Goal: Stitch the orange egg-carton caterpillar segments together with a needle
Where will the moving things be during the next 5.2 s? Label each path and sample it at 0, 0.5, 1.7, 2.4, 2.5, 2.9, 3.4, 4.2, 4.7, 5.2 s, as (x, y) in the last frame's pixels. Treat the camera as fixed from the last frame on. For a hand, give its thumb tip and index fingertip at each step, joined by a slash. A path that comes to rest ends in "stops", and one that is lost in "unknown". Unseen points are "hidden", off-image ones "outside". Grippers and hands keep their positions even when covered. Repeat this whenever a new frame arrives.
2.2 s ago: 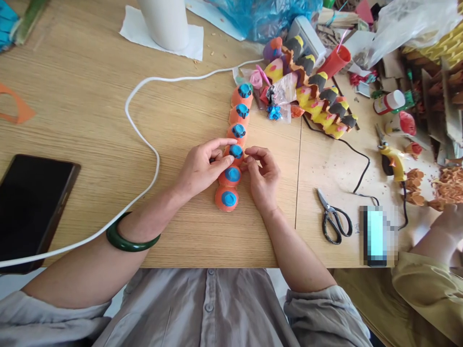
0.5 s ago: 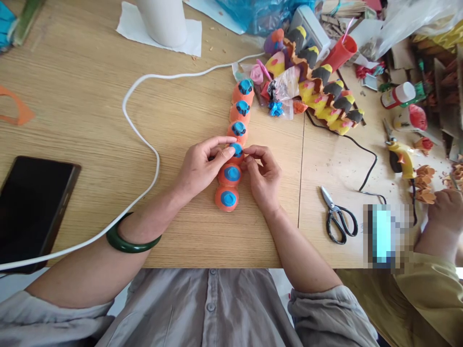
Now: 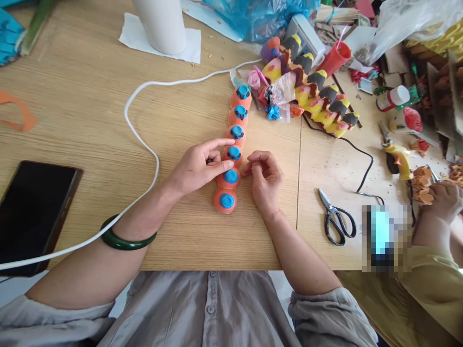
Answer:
orange egg-carton caterpillar with blue dots: (234, 146) (230, 134) (234, 128) stops
small piece of black clay: hidden hidden (247, 167) (245, 164) (245, 163) (245, 163) (244, 163) (245, 163) (246, 163) (236, 151)
left hand: (234, 165)/(238, 143) (231, 148)/(229, 134) (249, 171)/(260, 139) (244, 166)/(250, 161) (243, 165)/(249, 161) (245, 168)/(252, 157) (244, 167)/(251, 160) (243, 164)/(251, 160) (246, 165)/(251, 159) (236, 151)/(237, 149)
right hand: (253, 161)/(250, 161) (248, 162)/(240, 158) (246, 173)/(246, 167) (252, 165)/(245, 168) (250, 166)/(247, 165) (250, 167)/(247, 170) (249, 166)/(247, 169) (247, 168)/(247, 166) (247, 167)/(246, 169) (260, 156)/(253, 164)

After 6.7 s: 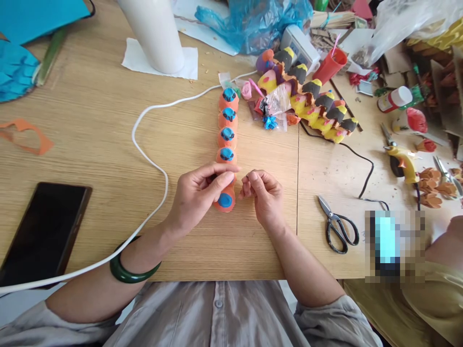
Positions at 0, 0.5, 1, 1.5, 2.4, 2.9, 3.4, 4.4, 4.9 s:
left hand: (233, 173)/(240, 171) (239, 180)/(243, 181) (237, 176)/(244, 171) (239, 177)/(245, 176) (240, 179)/(244, 178) (241, 178)/(246, 181) (241, 180)/(242, 181) (242, 179)/(246, 183) (236, 172)/(239, 180)
right hand: (251, 172)/(244, 183) (244, 176)/(239, 192) (248, 175)/(241, 185) (243, 177)/(239, 189) (242, 177)/(239, 190) (242, 177)/(239, 193) (242, 178)/(239, 192) (244, 177)/(241, 195) (244, 185)/(242, 173)

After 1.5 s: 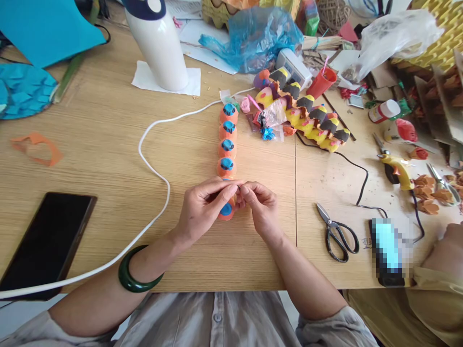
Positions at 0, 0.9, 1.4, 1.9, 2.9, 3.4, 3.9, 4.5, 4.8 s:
left hand: (238, 186)/(243, 185) (239, 188)/(243, 187) (240, 187)/(245, 190) (240, 189)/(241, 190) (241, 188)/(245, 192) (234, 181)/(237, 189) (239, 188)/(240, 198) (242, 189)/(243, 200) (240, 186)/(239, 198)
right hand: (241, 186)/(238, 197) (240, 187)/(237, 199) (241, 186)/(238, 201) (241, 187)/(238, 200) (242, 186)/(239, 203) (243, 194)/(240, 182) (240, 194)/(237, 188) (244, 188)/(244, 192) (242, 191)/(240, 190)

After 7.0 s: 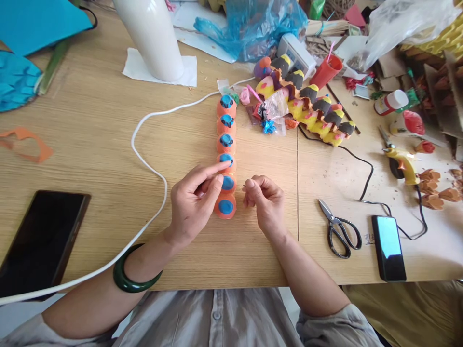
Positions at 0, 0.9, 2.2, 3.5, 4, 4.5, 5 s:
left hand: (224, 176)/(231, 163) (239, 190)/(246, 183) (241, 187)/(244, 185) (237, 184)/(239, 187) (235, 182)/(242, 180) (230, 178)/(236, 176) (239, 186)/(242, 179)

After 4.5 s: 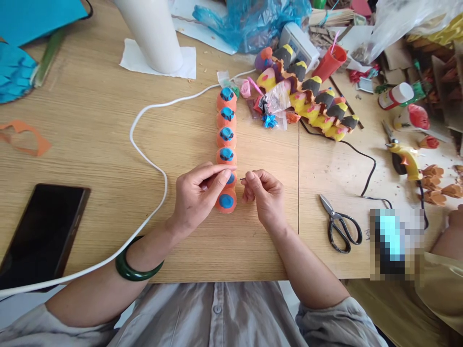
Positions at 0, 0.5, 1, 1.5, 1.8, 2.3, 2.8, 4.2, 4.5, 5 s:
small piece of black clay: (242, 179) (242, 179) (241, 180) (241, 175) (239, 167) (238, 174) stops
left hand: (231, 172)/(237, 169) (240, 179)/(243, 173) (239, 180)/(243, 180) (234, 170)/(237, 173) (231, 167)/(234, 159) (237, 174)/(239, 169) (234, 174)/(236, 173) (231, 168)/(236, 167) (236, 174)/(236, 176) (239, 177)/(239, 171)
right hand: (247, 170)/(243, 183) (246, 171)/(245, 185) (244, 172)/(242, 188) (243, 167)/(241, 181) (240, 162)/(239, 174) (241, 170)/(240, 180) (242, 171)/(238, 181) (240, 172)/(236, 179) (241, 172)/(238, 181) (241, 173)/(240, 183)

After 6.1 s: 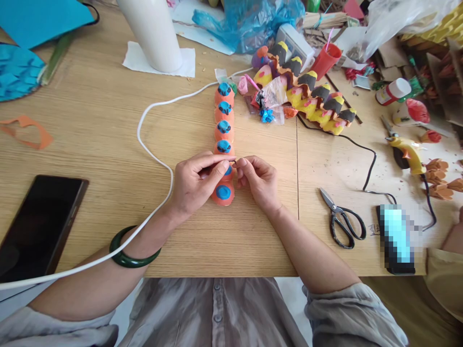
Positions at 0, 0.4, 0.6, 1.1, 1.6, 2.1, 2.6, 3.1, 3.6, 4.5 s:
right hand: (239, 157)/(235, 169) (234, 162)/(236, 170) (231, 164)/(233, 171) (231, 164)/(234, 171) (236, 160)/(236, 167) (235, 159)/(236, 168) (236, 158)/(237, 169) (235, 159)/(236, 169) (235, 160)/(236, 164) (234, 162)/(237, 167)

